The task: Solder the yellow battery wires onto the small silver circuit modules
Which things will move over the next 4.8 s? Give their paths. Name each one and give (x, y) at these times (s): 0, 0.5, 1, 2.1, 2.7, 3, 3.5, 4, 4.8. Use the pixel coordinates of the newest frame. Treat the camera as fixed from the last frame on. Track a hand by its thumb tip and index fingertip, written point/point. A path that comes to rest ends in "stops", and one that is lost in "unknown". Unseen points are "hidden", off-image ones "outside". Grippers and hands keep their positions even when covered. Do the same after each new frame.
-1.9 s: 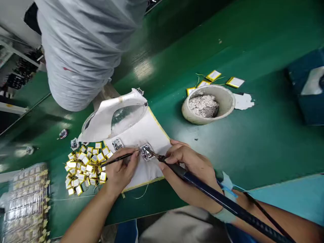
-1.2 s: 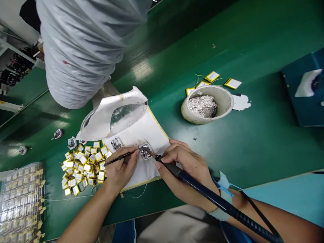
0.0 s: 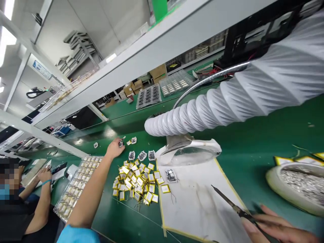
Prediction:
metal tweezers: (122, 139) (149, 176) (198, 220) (193, 203) (194, 204) (199, 228) (164, 188) (176, 191) (179, 186)
small silver circuit module: (121, 144) (152, 170) (207, 197) stops
yellow-edged battery with wires: (165, 188) (165, 188) (165, 188) (165, 188) (165, 188) (165, 188) (165, 185) (187, 196) (195, 198)
left hand: (131, 135)/(125, 141) (147, 175)/(149, 171) (205, 231)/(207, 215) (189, 193)/(197, 196) (187, 193)/(196, 197) (192, 214)/(198, 219) (160, 185)/(165, 182) (185, 192)/(184, 194) (192, 188)/(197, 187)

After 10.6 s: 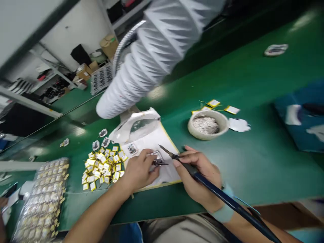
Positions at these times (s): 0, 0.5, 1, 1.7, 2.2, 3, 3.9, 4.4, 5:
soldering iron with dark blue handle: (195, 174) (190, 169) (186, 164) (289, 191) (192, 175) (188, 176) (189, 176) (192, 177) (192, 178)
metal tweezers: (159, 163) (85, 138) (100, 139) (145, 170) (145, 167) (147, 167) (146, 166) (155, 186) (121, 151)
small silver circuit module: (156, 157) (84, 140) stops
small silver circuit module: (103, 133) (103, 133) (102, 140) (157, 158) stops
left hand: (155, 166)/(156, 158) (90, 142)/(89, 140) (103, 143)/(103, 135) (151, 173)/(151, 168) (142, 162)/(149, 156) (142, 161)/(149, 159) (144, 160)/(149, 158) (149, 177)/(154, 173) (119, 154)/(122, 151)

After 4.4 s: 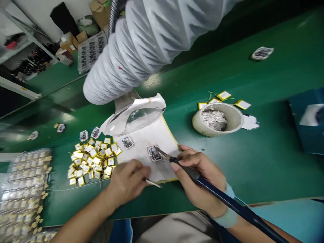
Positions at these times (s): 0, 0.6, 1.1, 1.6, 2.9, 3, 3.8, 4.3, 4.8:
metal tweezers: (151, 182) (114, 143) (121, 154) (125, 159) (132, 158) (131, 158) (130, 162) (132, 155) (132, 155)
yellow-edged battery with wires: (118, 152) (123, 153) (127, 154) (141, 158) hidden hidden hidden hidden hidden
left hand: (145, 173)/(150, 169) (110, 147)/(114, 142) (127, 151)/(128, 148) (129, 157)/(137, 149) (147, 152)/(148, 152) (146, 152)/(149, 152) (144, 157)/(145, 157) (147, 151)/(148, 150) (147, 152)/(149, 150)

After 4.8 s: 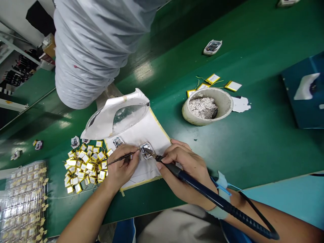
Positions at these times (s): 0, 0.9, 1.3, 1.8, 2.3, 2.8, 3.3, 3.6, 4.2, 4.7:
metal tweezers: (123, 157) (120, 158) (123, 159) (123, 159) (119, 167) (124, 158) stops
left hand: (138, 151)/(139, 150) (136, 151)/(137, 150) (139, 151)/(141, 150) (139, 151)/(141, 151) (137, 161)/(138, 163) (138, 152)/(139, 151) stops

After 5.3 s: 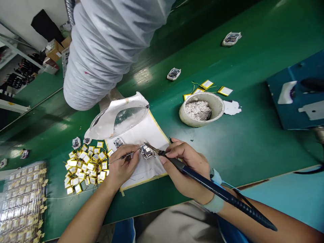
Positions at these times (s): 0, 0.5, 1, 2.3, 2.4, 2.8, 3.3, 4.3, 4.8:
soldering iron with dark blue handle: (184, 168) (194, 175) (183, 169) (179, 171) (179, 172) (182, 170) (275, 186) (183, 168) (183, 168)
metal tweezers: (125, 156) (122, 156) (122, 158) (127, 168) (128, 168) (128, 169) (113, 174) (124, 153) (123, 153)
left hand: (138, 150)/(139, 150) (137, 150)/(136, 149) (136, 151)/(135, 151) (140, 153)/(143, 155) (140, 154)/(144, 155) (140, 154)/(145, 155) (118, 162)/(128, 152) (137, 149)/(138, 150) (137, 149)/(138, 151)
right hand: (161, 154)/(166, 159) (166, 157)/(173, 162) (160, 156)/(166, 160) (158, 157)/(163, 163) (157, 157)/(163, 163) (158, 156)/(163, 161) (220, 154)/(235, 159) (158, 155)/(166, 160) (159, 155)/(166, 160)

